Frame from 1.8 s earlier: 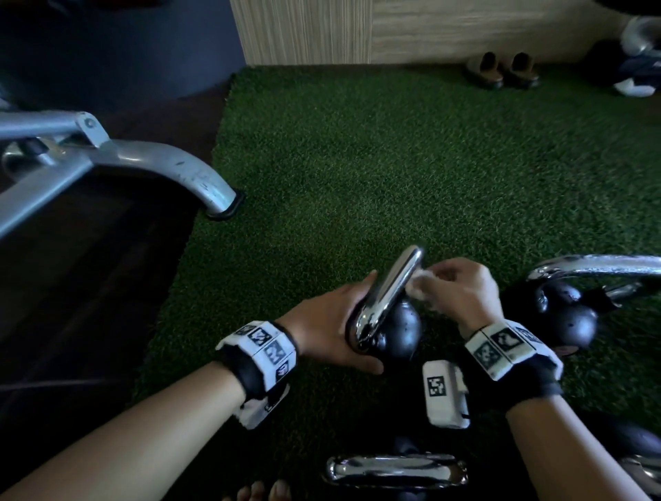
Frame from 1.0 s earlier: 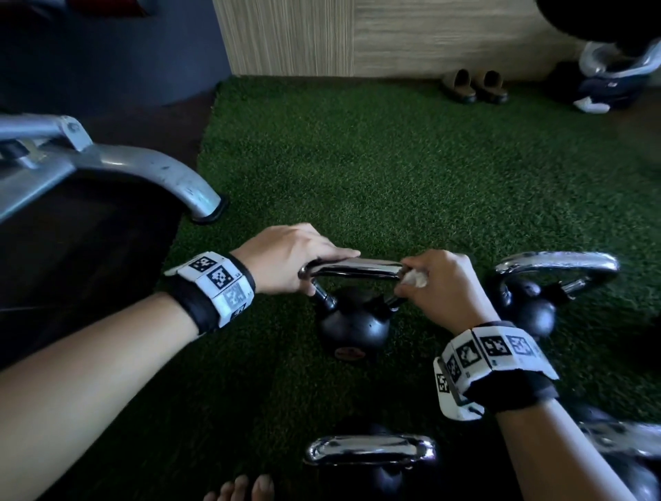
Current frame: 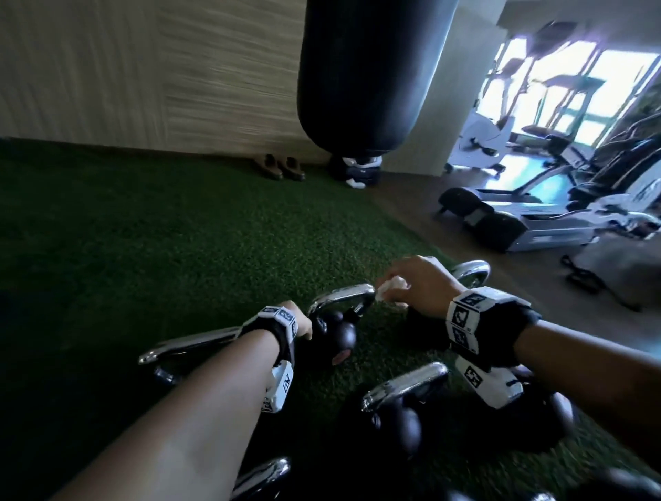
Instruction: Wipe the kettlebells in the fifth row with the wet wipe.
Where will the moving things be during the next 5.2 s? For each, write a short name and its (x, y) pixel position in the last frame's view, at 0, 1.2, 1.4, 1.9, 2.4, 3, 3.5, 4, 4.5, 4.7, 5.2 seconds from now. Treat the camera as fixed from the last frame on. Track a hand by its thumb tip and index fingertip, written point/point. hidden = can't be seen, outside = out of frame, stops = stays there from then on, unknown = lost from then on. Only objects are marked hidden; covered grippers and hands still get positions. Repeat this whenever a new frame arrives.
white wet wipe: (391, 288) (370, 281) (356, 290) (358, 294) (372, 294) (369, 313) (367, 254) (350, 269) (350, 284) (351, 285) (319, 294)
small black kettlebell with chrome handle: (336, 323) (336, 323) (336, 323) (335, 327) (341, 327) (342, 326) (365, 329) stops
left hand: (312, 336)/(294, 331) (342, 341)/(307, 329) (347, 342)/(306, 328) (340, 341)/(306, 327) (348, 340)/(306, 327) (342, 343)/(314, 330) (340, 280)/(344, 285) (346, 268)/(348, 270) (348, 285)/(344, 284) (353, 289)/(344, 293) (320, 301)/(317, 293)
right hand: (381, 296)/(377, 288) (370, 286)/(365, 272) (360, 287)/(354, 278) (362, 289)/(349, 288) (377, 289)/(373, 297) (369, 307)/(373, 318) (375, 249)/(372, 245) (364, 274)/(357, 271) (359, 329)/(356, 319) (347, 326)/(351, 320) (346, 322)/(350, 318)

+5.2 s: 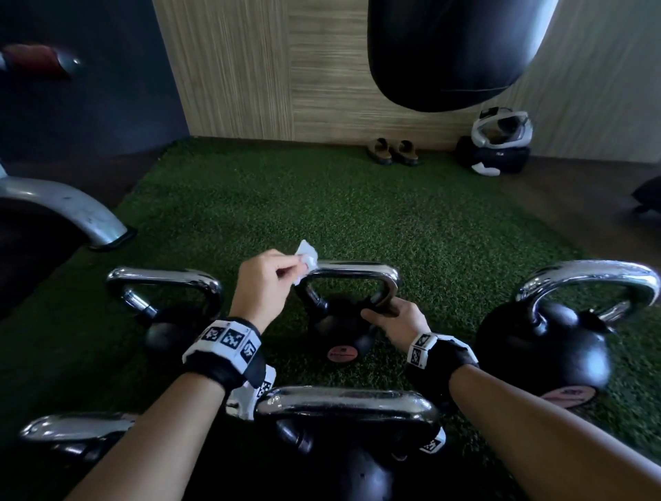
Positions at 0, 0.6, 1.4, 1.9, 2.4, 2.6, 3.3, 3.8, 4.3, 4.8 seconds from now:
white wet wipe: (306, 258) (293, 292) (340, 273) (341, 280) (344, 254) (343, 262) (336, 308) (331, 338) (313, 251) (332, 238)
left hand: (304, 267)/(304, 257) (292, 292)/(295, 287) (343, 272)/(345, 273) (343, 276)/(345, 272) (346, 253)/(346, 245) (345, 258)/(346, 252) (338, 308)/(336, 301) (338, 337)/(339, 330) (312, 244)/(310, 242) (318, 231)/(331, 237)
right hand: (361, 312)/(369, 308) (358, 319)/(367, 307) (379, 333)/(363, 332) (352, 319)/(359, 300) (351, 323)/(362, 302) (348, 321)/(360, 302) (349, 321)/(356, 306) (350, 319)/(357, 303) (342, 249)/(337, 227) (332, 240)/(338, 230)

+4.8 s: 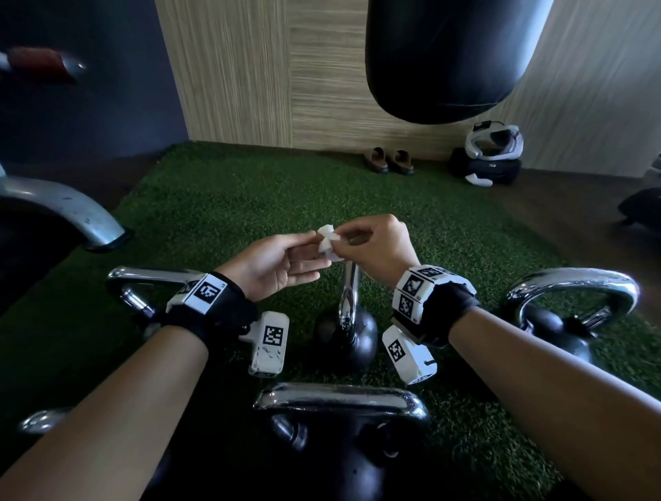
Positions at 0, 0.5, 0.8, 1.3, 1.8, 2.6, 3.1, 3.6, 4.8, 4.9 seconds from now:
white wet wipe: (328, 242) (378, 276) (360, 287) (360, 260) (353, 256) (333, 284) (345, 303) (344, 305) (361, 273) (360, 270)
small black kettlebell with chrome handle: (347, 319) (352, 318) (356, 312) (355, 312) (349, 309) (338, 307) (343, 311) (345, 314) stops
left hand: (315, 235)/(328, 241) (331, 362)/(348, 309) (365, 361)/(367, 322) (364, 353)/(362, 320) (358, 343)/(354, 309) (354, 329)/(361, 297) (355, 339)/(356, 318) (350, 348)/(353, 321) (351, 357)/(345, 319) (346, 358)/(338, 335)
right hand: (329, 243)/(334, 234) (375, 273)/(381, 269) (361, 287)/(361, 285) (362, 262)/(359, 256) (358, 259)/(352, 247) (338, 286)/(342, 280) (346, 302)/(338, 307) (346, 311)/(337, 312) (355, 276)/(362, 276) (354, 266)/(361, 271)

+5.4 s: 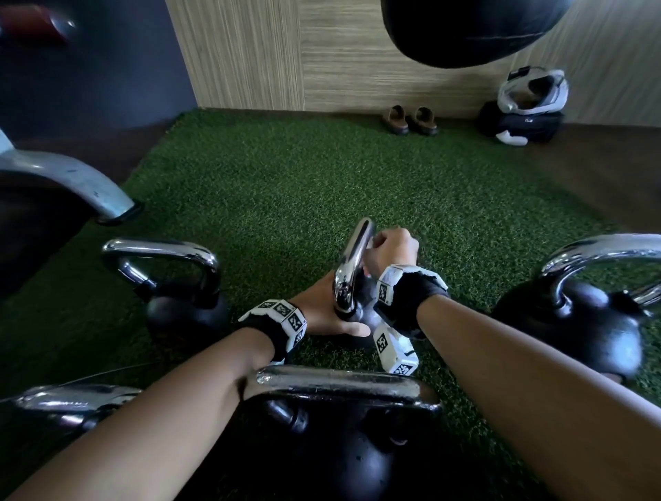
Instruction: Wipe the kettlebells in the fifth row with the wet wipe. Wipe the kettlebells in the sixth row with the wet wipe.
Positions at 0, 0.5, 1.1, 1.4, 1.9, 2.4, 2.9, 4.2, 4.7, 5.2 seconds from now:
white wet wipe: (378, 230) (384, 218) (394, 235) (398, 252) (405, 262) (341, 371) (371, 378) (421, 437) (338, 339) (329, 360)
small black kettlebell with chrome handle: (355, 288) (354, 292) (352, 294) (346, 299) (334, 305) stops
medium black kettlebell with chrome handle: (341, 434) (341, 434) (341, 434) (341, 434) (341, 434) (337, 433) (340, 428) (345, 423) outside outside
left hand: (372, 333)/(366, 301) (353, 249)/(343, 252) (325, 281)/(351, 241) (307, 260)/(346, 233) (266, 289)/(299, 271) (317, 500)/(326, 383) (329, 486)/(320, 373) (326, 498)/(315, 379) (261, 292)/(292, 276) (304, 354)/(326, 325)
right hand: (369, 238)/(371, 252) (391, 221)/(390, 219) (382, 241)/(383, 236) (383, 264)/(390, 249) (398, 271)/(389, 254) (337, 381)/(322, 359) (364, 396)/(351, 374) (420, 447)/(416, 424) (353, 356)/(357, 325) (361, 390)/(370, 330)

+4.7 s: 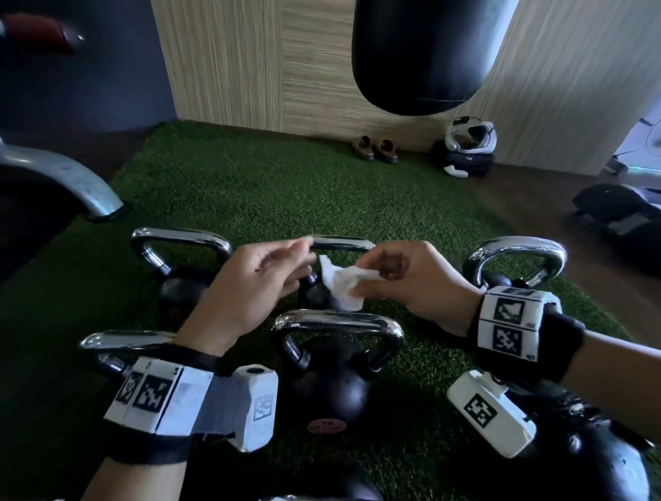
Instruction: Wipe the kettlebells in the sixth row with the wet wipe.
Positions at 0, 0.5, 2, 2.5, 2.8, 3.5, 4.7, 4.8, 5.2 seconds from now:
white wet wipe: (345, 282) (342, 291) (280, 364) (289, 342) (326, 311) (328, 291) (336, 379) (338, 384) (323, 397)
medium black kettlebell with chrome handle: (332, 370) (332, 370) (332, 370) (341, 362) (339, 360) (333, 358) stops
left hand: (305, 247)/(318, 242) (328, 285)/(338, 273) (274, 358)/(285, 372) (297, 335)/(294, 359) (327, 312)/(324, 323) (333, 291)/(326, 305) (327, 393)/(329, 386) (327, 393)/(329, 384) (331, 399)/(333, 386)
right hand: (354, 292)/(357, 273) (361, 305)/(366, 273) (354, 381)/(358, 355) (377, 406)/(379, 385) (360, 398)/(346, 404) (331, 375)/(338, 333) (336, 374)/(340, 333) stops

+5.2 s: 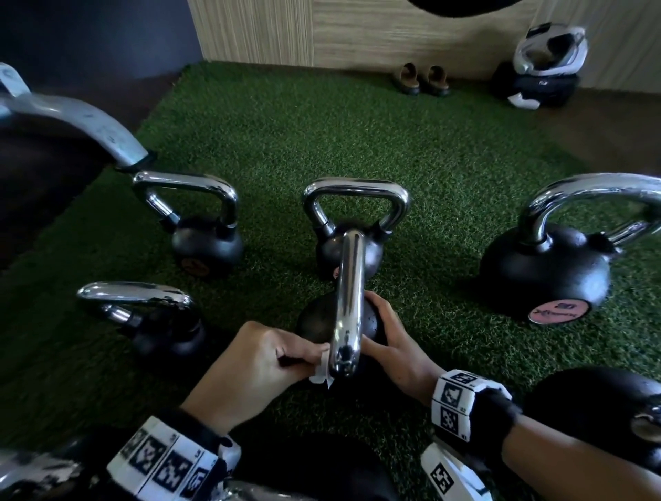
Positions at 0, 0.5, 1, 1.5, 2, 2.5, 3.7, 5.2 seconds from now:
white wet wipe: (323, 368) (304, 256) (327, 254) (368, 284) (369, 264) (371, 235) (333, 284) (337, 305)
medium black kettlebell with chrome handle: (346, 319) (344, 322) (344, 322) (348, 321) (349, 320) (348, 315) (339, 304) (339, 320)
left hand: (332, 371)/(337, 355) (289, 263)/(295, 256) (313, 225)/(314, 222) (356, 402)/(352, 289) (366, 386)/(348, 281) (358, 383)/(352, 283) (344, 352)/(357, 281) (344, 382)/(349, 312)
right hand: (347, 340)/(357, 292) (373, 243)/(374, 206) (326, 259)/(326, 222) (361, 284)/(369, 272) (356, 271)/(360, 254) (368, 245)/(368, 223) (327, 297)/(344, 280) (342, 309)/(323, 296)

